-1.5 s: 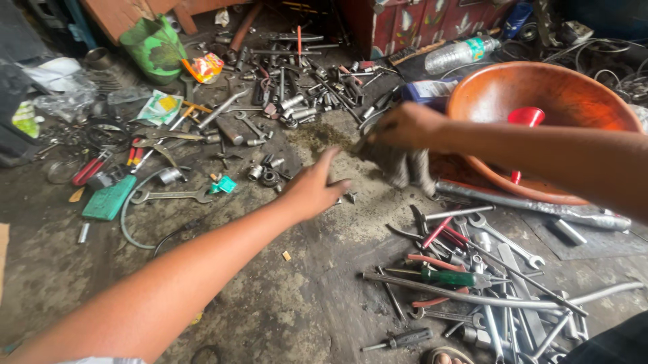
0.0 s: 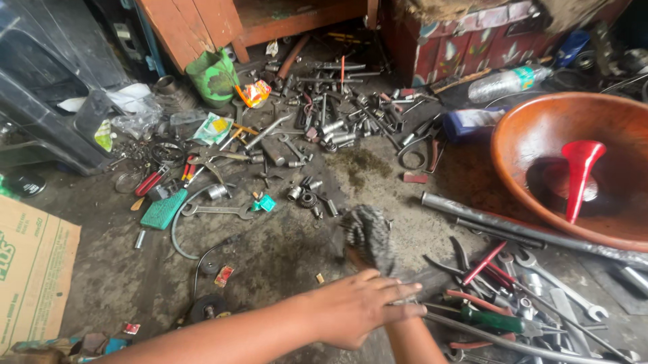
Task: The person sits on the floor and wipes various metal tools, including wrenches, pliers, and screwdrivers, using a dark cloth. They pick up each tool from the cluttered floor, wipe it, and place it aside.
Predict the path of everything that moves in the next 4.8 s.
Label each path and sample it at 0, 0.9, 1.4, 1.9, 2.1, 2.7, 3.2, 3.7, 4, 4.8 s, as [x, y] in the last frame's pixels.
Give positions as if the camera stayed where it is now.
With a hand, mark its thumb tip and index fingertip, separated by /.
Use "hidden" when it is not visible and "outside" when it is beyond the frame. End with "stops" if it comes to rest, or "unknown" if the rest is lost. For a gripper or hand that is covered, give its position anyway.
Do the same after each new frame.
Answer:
dark patterned cloth: [367, 237] [422, 242] [418, 242] [418, 242] [417, 241] [426, 250] [406, 285] [380, 313] [437, 288] [350, 289]
large open-ended steel wrench: [219, 210] [220, 190] [232, 195] [224, 209] [220, 212] [185, 214] [269, 257] [267, 285] [267, 287] [302, 275]
small teal wrapper: [264, 204] [264, 204] [256, 183] [255, 187] [256, 186] [243, 189] [332, 238] [332, 280] [424, 242] [400, 213]
left hand: [369, 323]/[426, 309] [243, 208]/[244, 189] [244, 207]/[235, 196] [255, 206]/[241, 184] [251, 204]/[243, 188] [259, 184]/[239, 203] [309, 260]/[317, 218] [318, 287]/[347, 234] [309, 298]/[337, 254] [331, 252]/[333, 247]
right hand: [365, 245]/[360, 238] [423, 235]/[415, 233] [423, 236]/[416, 235] [430, 238]/[423, 239] [430, 238]/[423, 239] [425, 228]/[417, 229] [392, 232]/[380, 233] [343, 264]/[340, 260] [447, 234]/[426, 238] [354, 287]/[342, 271]

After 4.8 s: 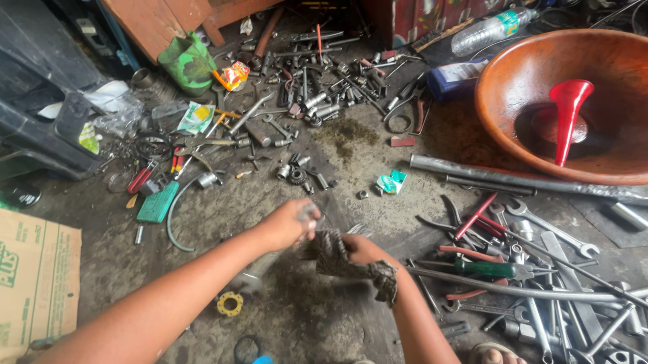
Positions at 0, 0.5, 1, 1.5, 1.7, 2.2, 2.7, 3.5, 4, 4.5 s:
dark patterned cloth: [342, 259] [341, 231] [350, 241] [347, 243] [337, 229] [341, 227] [344, 227] [346, 223] [342, 214] [359, 202]
large open-ended steel wrench: [278, 248] [323, 208] [322, 198] [322, 189] [319, 189] [330, 204] [332, 196] [329, 196] [328, 191] [348, 185]
left hand: [314, 225]/[316, 220] [330, 211]/[332, 202] [355, 200]/[347, 195] [327, 183]/[319, 176] [323, 175]/[324, 170] [333, 174]/[343, 181] [327, 170]/[341, 179] [317, 171]/[334, 178] [309, 179]/[322, 170] [338, 183]/[347, 181]
right hand: [346, 257]/[333, 243] [335, 225]/[330, 214] [340, 221]/[337, 217] [329, 223]/[325, 216] [329, 223]/[324, 214] [346, 228]/[336, 214] [351, 226]/[344, 224] [354, 235]/[352, 229] [339, 206]/[338, 199] [365, 187]/[358, 191]

